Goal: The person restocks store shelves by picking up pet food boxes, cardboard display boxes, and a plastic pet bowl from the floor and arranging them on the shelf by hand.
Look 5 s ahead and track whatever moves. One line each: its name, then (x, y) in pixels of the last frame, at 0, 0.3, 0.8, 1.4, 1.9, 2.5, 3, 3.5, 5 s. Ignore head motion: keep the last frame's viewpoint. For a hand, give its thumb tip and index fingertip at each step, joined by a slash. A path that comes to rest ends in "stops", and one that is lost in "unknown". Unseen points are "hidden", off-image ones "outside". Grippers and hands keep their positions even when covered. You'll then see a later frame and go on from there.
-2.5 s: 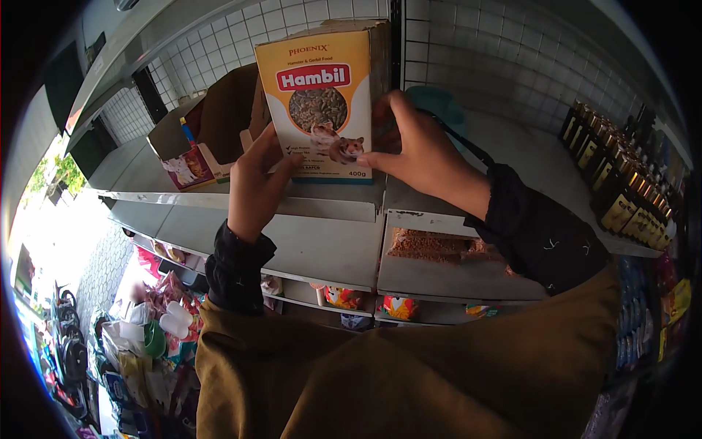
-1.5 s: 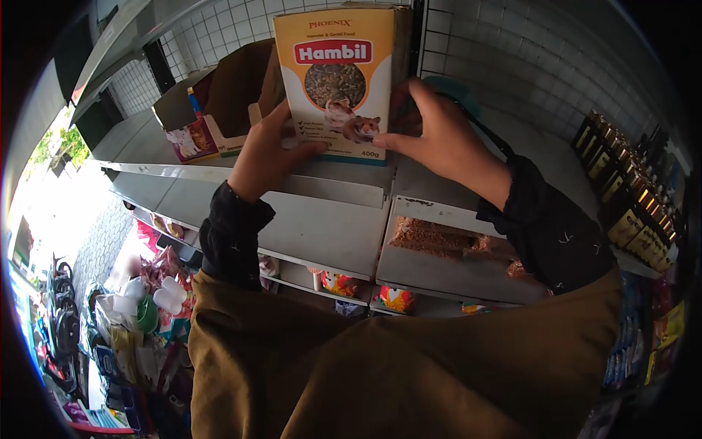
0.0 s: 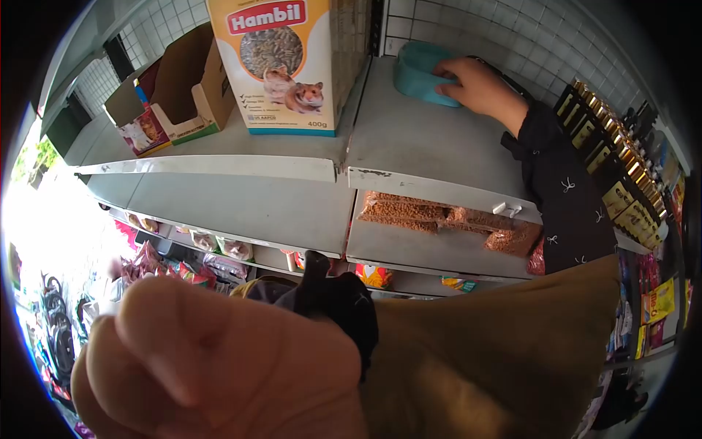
brown cardboard display box with green trim: (193, 90) (193, 90) (193, 90) (193, 90) (193, 90) (193, 90) (193, 90) (193, 90) (208, 91)
right hand: (441, 88)/(439, 75) (437, 88)/(434, 74) (433, 86)/(428, 70) (425, 89)/(420, 71) (424, 92)/(418, 74) (425, 91)/(421, 74) (426, 89)/(418, 67) (431, 72)/(426, 47) (438, 130)/(428, 97)

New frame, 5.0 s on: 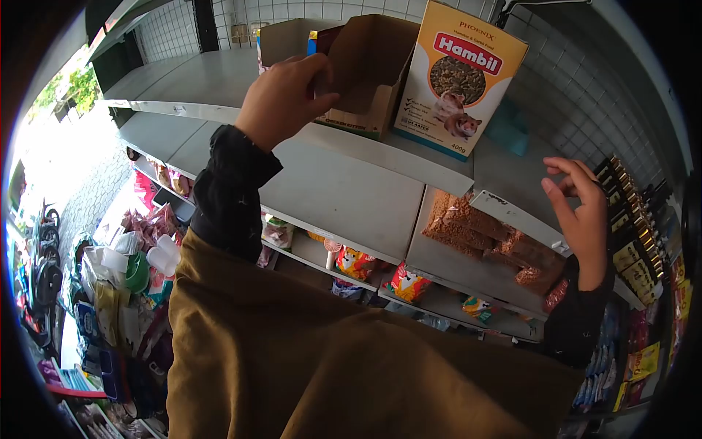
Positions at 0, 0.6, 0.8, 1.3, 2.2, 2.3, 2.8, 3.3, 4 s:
left hand: (331, 95)/(321, 83) (327, 103)/(321, 77) (325, 102)/(321, 70) (286, 296)/(282, 289) (210, 374)/(206, 371) (209, 379)/(207, 377) (213, 389)/(215, 388) (230, 398)/(232, 398) (251, 423)/(264, 433)
right hand: (550, 185)/(549, 162) (549, 171)/(549, 150) (559, 177)/(560, 153) (375, 266)/(372, 265) (208, 348)/(207, 347) (200, 352)/(200, 351) (174, 354)/(173, 354) (193, 385)/(187, 384) (233, 400)/(223, 400)

